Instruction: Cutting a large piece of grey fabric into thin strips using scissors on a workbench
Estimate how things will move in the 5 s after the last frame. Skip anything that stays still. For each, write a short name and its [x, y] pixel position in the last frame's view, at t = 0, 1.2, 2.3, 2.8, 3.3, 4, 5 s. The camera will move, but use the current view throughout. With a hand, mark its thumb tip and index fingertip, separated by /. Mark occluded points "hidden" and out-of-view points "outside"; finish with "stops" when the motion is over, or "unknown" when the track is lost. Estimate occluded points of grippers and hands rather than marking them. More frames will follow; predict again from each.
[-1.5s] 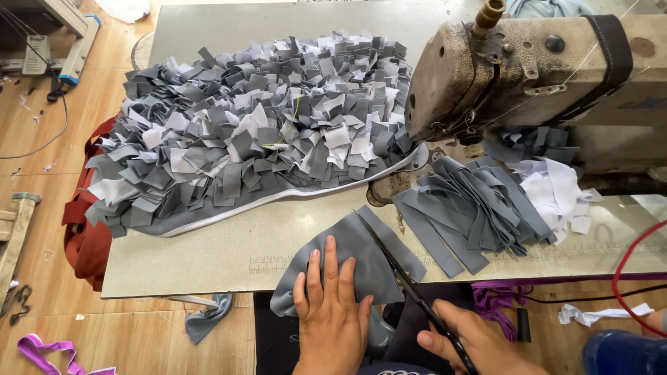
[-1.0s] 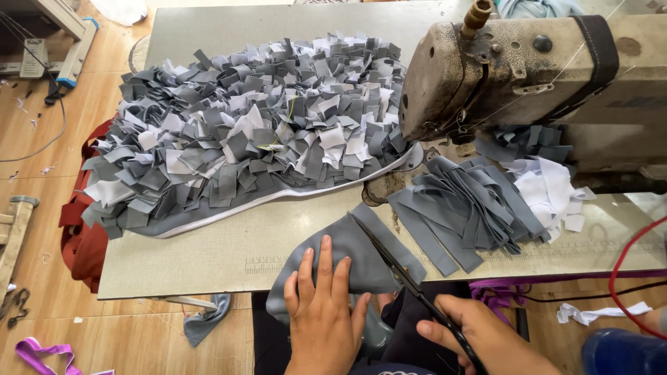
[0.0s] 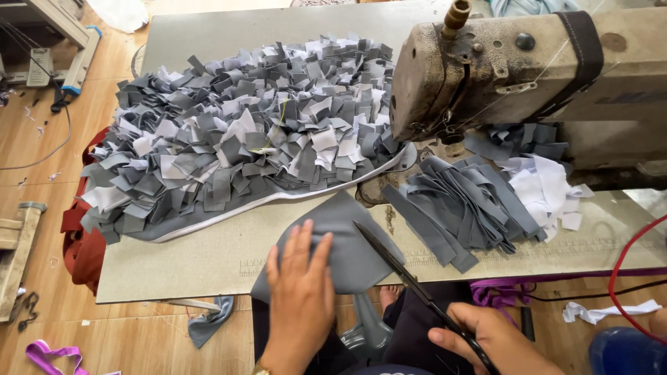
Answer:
black scissors: [422, 296] [420, 291] hidden [421, 321] [406, 312] [401, 303] [415, 300]
large grey fabric piece: [328, 250] [284, 292] [313, 250] [316, 252] [321, 259] [327, 261] [316, 253]
left hand: [325, 271]/[327, 236] [213, 321]/[198, 281] [340, 261]/[298, 223] [340, 266]/[303, 227] [348, 276]/[312, 234] [357, 285]/[324, 239] [334, 259]/[310, 221]

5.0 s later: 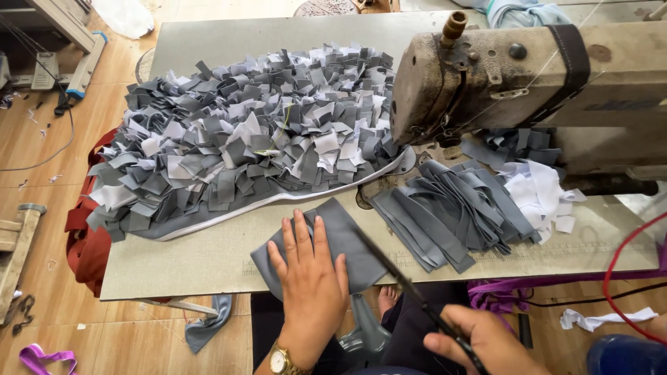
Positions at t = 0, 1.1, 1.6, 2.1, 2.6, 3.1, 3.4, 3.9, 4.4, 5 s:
black scissors: [419, 299] [433, 324] [419, 310] [411, 304] [410, 301] [403, 290] [399, 279] [456, 271] [434, 282] [409, 293]
left hand: [340, 257]/[318, 219] [339, 276]/[309, 230] [342, 278]/[306, 230] [349, 282]/[316, 236] [342, 279]/[324, 242] [344, 280]/[327, 242] [345, 282]/[330, 244] [338, 271]/[321, 230] [336, 253]/[318, 219] [340, 260]/[314, 234]
right hand: [424, 337]/[458, 340] [456, 370]/[475, 372] [438, 365]/[462, 362] [412, 341]/[437, 344] [417, 343]/[442, 349] [407, 326]/[423, 333] [398, 309]/[404, 313] [446, 280]/[456, 293] unknown

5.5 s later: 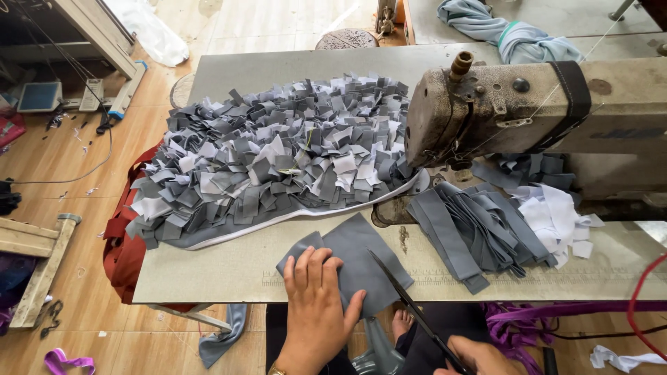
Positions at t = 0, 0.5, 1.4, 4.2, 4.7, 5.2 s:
black scissors: [419, 315] [415, 309] [408, 299] hidden [413, 306] [423, 309]
large grey fabric piece: [346, 265] [351, 265] [354, 270] [346, 267] [351, 270] [359, 272]
left hand: [363, 293]/[340, 267] [367, 296]/[344, 277] [362, 299]/[350, 281] [361, 305]/[335, 257] [359, 312]/[348, 273] [363, 321]/[358, 279]

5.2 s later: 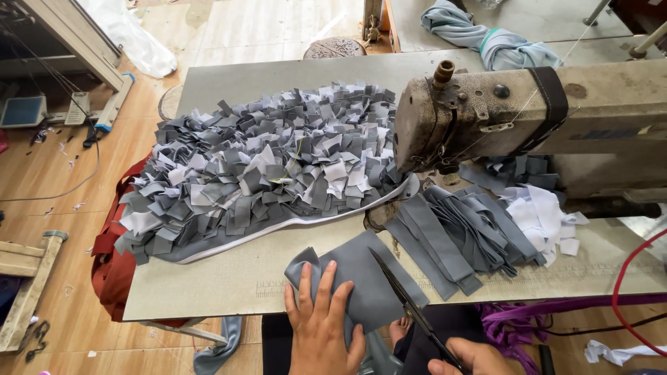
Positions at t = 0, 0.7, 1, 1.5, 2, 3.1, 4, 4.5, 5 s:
black scissors: [419, 316] [458, 310] [448, 326] [423, 333] [423, 329] [413, 313] [441, 313] [452, 327] [422, 328]
large grey fabric piece: [354, 281] [346, 281] [323, 264] [334, 271] [345, 271] [354, 283] [341, 285] [327, 263] [342, 267]
thin grey fabric strip: hidden hidden hidden hidden hidden hidden [401, 260] [419, 256] [419, 256]
left hand: [360, 331]/[353, 288] [356, 325]/[346, 278] [337, 298]/[324, 254] [348, 313]/[336, 263] [351, 319]/[345, 270] [359, 331]/[353, 286] [351, 322]/[347, 280] [343, 294]/[330, 255] [354, 304]/[343, 262]
right hand: [426, 357]/[444, 369] [441, 322]/[454, 333] outside/[458, 373] outside outside [417, 350]/[419, 356] [430, 333]/[457, 343] outside outside

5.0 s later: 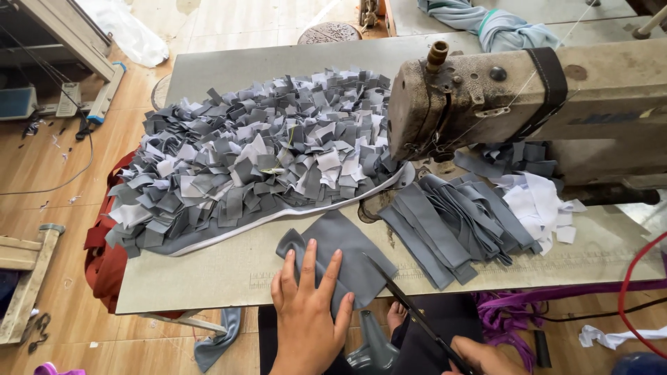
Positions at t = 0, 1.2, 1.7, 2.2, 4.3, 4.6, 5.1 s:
black scissors: [419, 318] [417, 311] [409, 302] [412, 301] [428, 326] [416, 314] [417, 311]
large grey fabric piece: [338, 258] [351, 270] [354, 273] [358, 277] [331, 264] [335, 264] [337, 267]
left hand: [350, 295]/[339, 253] [359, 313]/[348, 276] [360, 316]/[352, 280] [355, 314]/[353, 283] [351, 303]/[330, 265] [356, 309]/[336, 268] [358, 313]/[337, 272]
right hand: [438, 367]/[464, 367] [432, 357]/[448, 337] [411, 340]/[414, 342] [407, 328]/[413, 335] outside [424, 358]/[438, 360] [429, 355]/[458, 361]

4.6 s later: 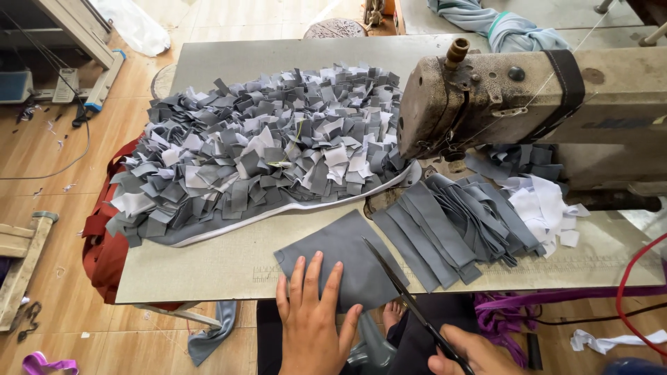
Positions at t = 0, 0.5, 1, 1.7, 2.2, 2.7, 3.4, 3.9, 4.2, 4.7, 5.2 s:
black scissors: [419, 312] [418, 310] [412, 300] [412, 295] [447, 299] [432, 309] [414, 321] [408, 311] [404, 309] [403, 306] [400, 295]
large grey fabric piece: [340, 260] [342, 263] [346, 267] [346, 266] [318, 255] [324, 256] [330, 259] [336, 262] [342, 267] stops
left hand: [359, 306]/[341, 264] [361, 310]/[342, 268] [363, 314]/[345, 273] [362, 318]/[345, 276] [338, 287]/[318, 247] [350, 286]/[325, 245] [348, 292]/[310, 254] [335, 291]/[315, 256] [343, 296]/[324, 263] [353, 309]/[343, 277] [359, 321]/[350, 284]
right hand: [426, 357]/[439, 359] [430, 355]/[459, 361] [418, 340]/[444, 345] [407, 324]/[425, 334] [444, 317]/[457, 325] unknown

